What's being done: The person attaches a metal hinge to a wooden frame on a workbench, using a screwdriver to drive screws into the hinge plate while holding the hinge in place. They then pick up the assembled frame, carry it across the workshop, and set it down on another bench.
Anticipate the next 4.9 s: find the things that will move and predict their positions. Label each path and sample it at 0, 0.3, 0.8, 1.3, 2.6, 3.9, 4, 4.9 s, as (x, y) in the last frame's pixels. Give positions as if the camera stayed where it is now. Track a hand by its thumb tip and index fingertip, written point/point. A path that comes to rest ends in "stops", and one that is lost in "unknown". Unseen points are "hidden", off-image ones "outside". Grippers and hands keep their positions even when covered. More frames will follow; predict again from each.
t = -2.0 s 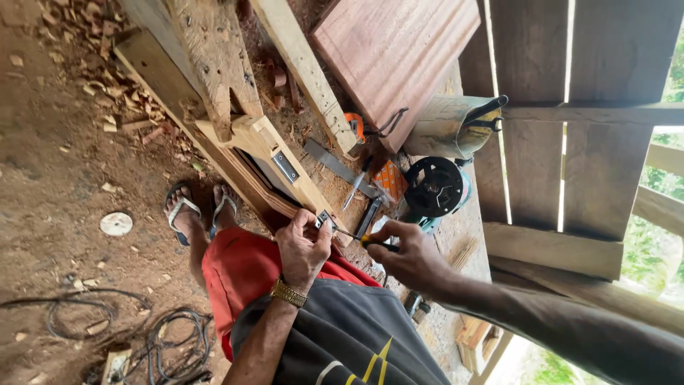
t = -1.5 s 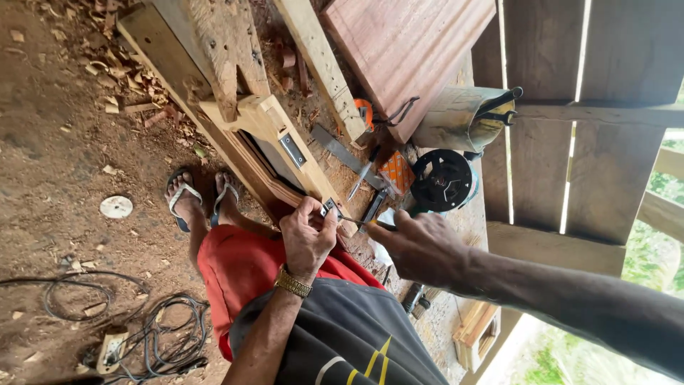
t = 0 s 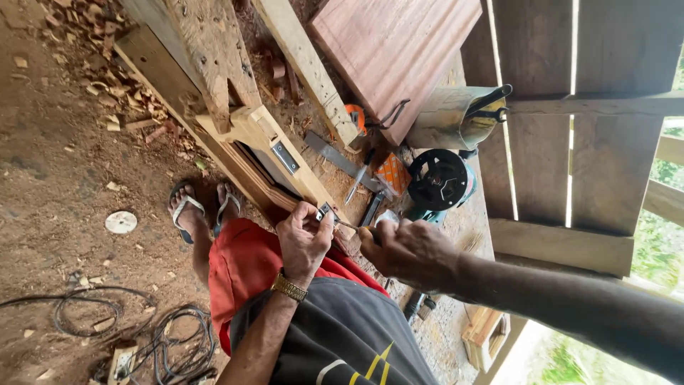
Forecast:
yellow and black screwdriver: (364, 232) (367, 231) (368, 233) (365, 227) (404, 248) (371, 186) (370, 186) (356, 186)
metal hinge: (326, 214) (326, 213) (326, 215) (327, 211) (353, 219) (344, 222) stops
left hand: (330, 210)/(323, 218) (330, 211)/(324, 219) (330, 210)/(324, 216) (331, 209)/(325, 217) (357, 215)/(344, 221) (343, 218)/(339, 223) (343, 216)/(339, 220) (341, 217)/(333, 219)
right hand: (383, 248)/(368, 227) (381, 242)/(370, 235) (370, 247)/(369, 229) (374, 239)/(365, 230) (411, 266)/(414, 246) (352, 222)/(369, 213) (353, 220)/(368, 210) (353, 219)/(360, 206)

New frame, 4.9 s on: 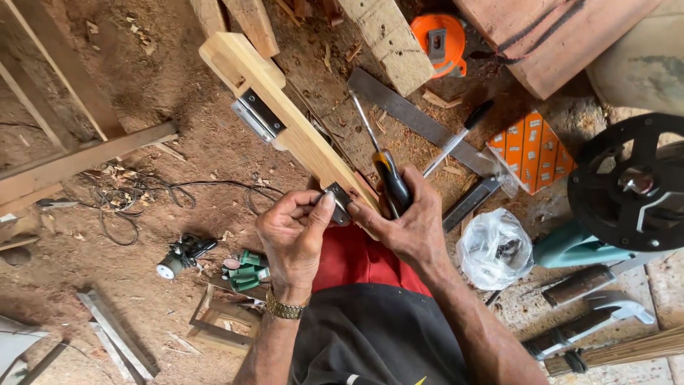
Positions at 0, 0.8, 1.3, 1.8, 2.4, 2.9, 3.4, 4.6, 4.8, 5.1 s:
yellow and black screwdriver: (383, 160) (301, 129) (390, 120) (396, 224) (406, 207) (381, 204) (363, 179) (377, 236) (348, 279) (335, 265)
metal hinge: (338, 203) (332, 200) (329, 196) (321, 207) (317, 206) (323, 200) (328, 200) (322, 199) stops
left hand: (329, 197)/(327, 197) (316, 191)/(310, 189) (314, 190)/(308, 183) (315, 197)/(310, 195) (318, 200)/(302, 185) (330, 198)/(315, 201) (241, 167)/(250, 173) (325, 199)/(317, 202) stops
right hand: (354, 207)/(385, 193) (307, 167)/(341, 131) (349, 167)/(386, 149) (388, 250)/(404, 231) (370, 234)/(403, 203) (327, 244)/(347, 215) (334, 222)/(340, 214) (387, 270)/(391, 233) (357, 309)/(355, 277) (341, 290)/(337, 260)

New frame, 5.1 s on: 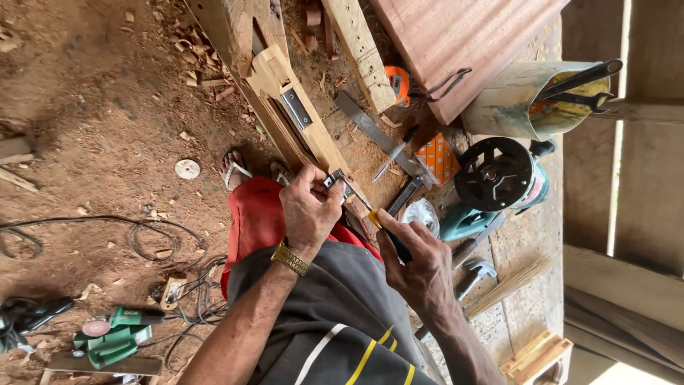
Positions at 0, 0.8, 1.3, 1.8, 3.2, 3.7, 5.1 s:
yellow and black screwdriver: (376, 218) (373, 206) (363, 182) (365, 179) (350, 175) (367, 181) (372, 180)
left hand: (342, 178)/(329, 184) (346, 178)/(326, 171) (340, 172)/(325, 166) (347, 173)/(333, 167) (343, 175)/(334, 175) (344, 175)/(330, 173) (342, 176)/(329, 174)
right hand: (380, 237)/(381, 212) (380, 228)/(376, 204) (385, 204)/(365, 188) (364, 207)/(380, 174) (355, 206)/(345, 172) (372, 194)/(371, 178) (387, 208)/(365, 176)

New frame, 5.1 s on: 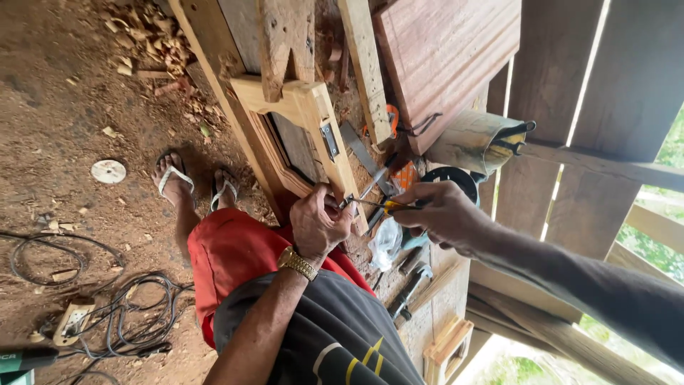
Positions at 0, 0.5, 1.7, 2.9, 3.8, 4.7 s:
yellow and black screwdriver: (389, 206) (387, 209) (383, 213) (382, 211) (401, 209) (427, 241)
metal hinge: (348, 204) (348, 204) (344, 204) (337, 201) (328, 192) (329, 192)
left hand: (353, 200)/(338, 196) (353, 200)/(337, 195) (349, 200)/(333, 195) (347, 201)/(329, 195) (345, 195)/(321, 188) (369, 217)/(343, 192)
right hand: (403, 232)/(383, 203) (405, 231)/(384, 211) (401, 232)/(379, 209) (386, 222)/(382, 211) (415, 221)/(407, 219) (424, 254)/(435, 237)

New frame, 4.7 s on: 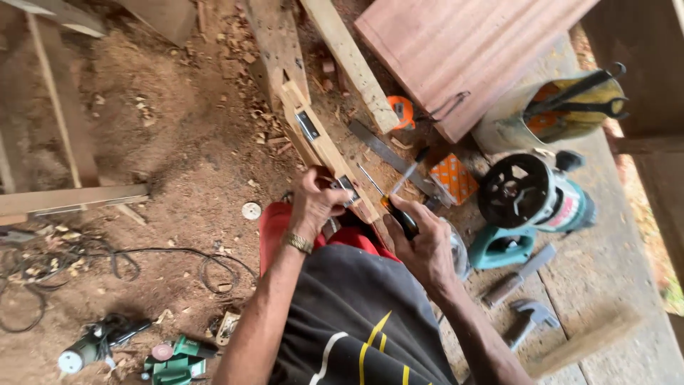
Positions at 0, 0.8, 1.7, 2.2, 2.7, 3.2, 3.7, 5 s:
yellow and black screwdriver: (387, 202) (356, 185) (357, 178) (360, 159) (356, 150) (354, 157) (448, 274) (491, 292)
wooden door frame: (324, 153) (324, 153) (324, 153) (324, 153) (324, 153) (324, 153) (355, 156) (358, 155)
metal hinge: (345, 189) (360, 209) (360, 209) (360, 209) (360, 209) (360, 209) (360, 209) (368, 193)
metal hinge: (308, 125) (319, 148) (318, 146) (315, 140) (318, 137) (315, 141) (339, 131) (330, 121)
left hand: (346, 191)/(335, 176) (330, 164)/(320, 156) (331, 160)/(321, 156) (328, 154)/(322, 153) (331, 152)/(326, 153) (328, 156)/(321, 157) (357, 192)/(359, 175) (366, 198)/(376, 169)
right hand: (387, 217)/(395, 198) (356, 194)/(358, 176) (353, 187)/(353, 167) (369, 166)/(344, 144) (357, 152)/(344, 140) (357, 159)/(345, 148) (437, 273)/(446, 270) (461, 276)/(474, 278)

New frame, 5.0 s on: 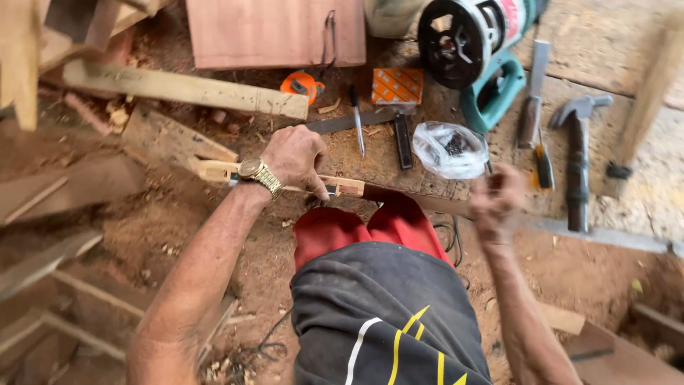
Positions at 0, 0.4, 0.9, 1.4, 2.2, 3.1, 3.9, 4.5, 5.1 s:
wooden door frame: (280, 180) (307, 173) (298, 166) (296, 165) (298, 165) (426, 256) (522, 254) (609, 242) outside
metal hinge: (329, 189) (342, 180) (335, 174) (332, 171) (338, 176) (527, 367) (537, 318) (647, 307) outside
metal hinge: (235, 178) (247, 172) (261, 165) (263, 163) (262, 164) (500, 300) (550, 263) (677, 259) outside
left hand: (322, 203)/(308, 173) (327, 194)/(313, 157) (251, 182)/(245, 155) (261, 174)/(249, 164) (263, 167)/(258, 145) unknown
right hand: (480, 176)/(494, 167) (351, 204)/(358, 171) (345, 189)/(348, 168) (348, 182)/(346, 167) (338, 178)/(339, 160) (514, 367)/(537, 353) (578, 332)/(563, 316) outside outside

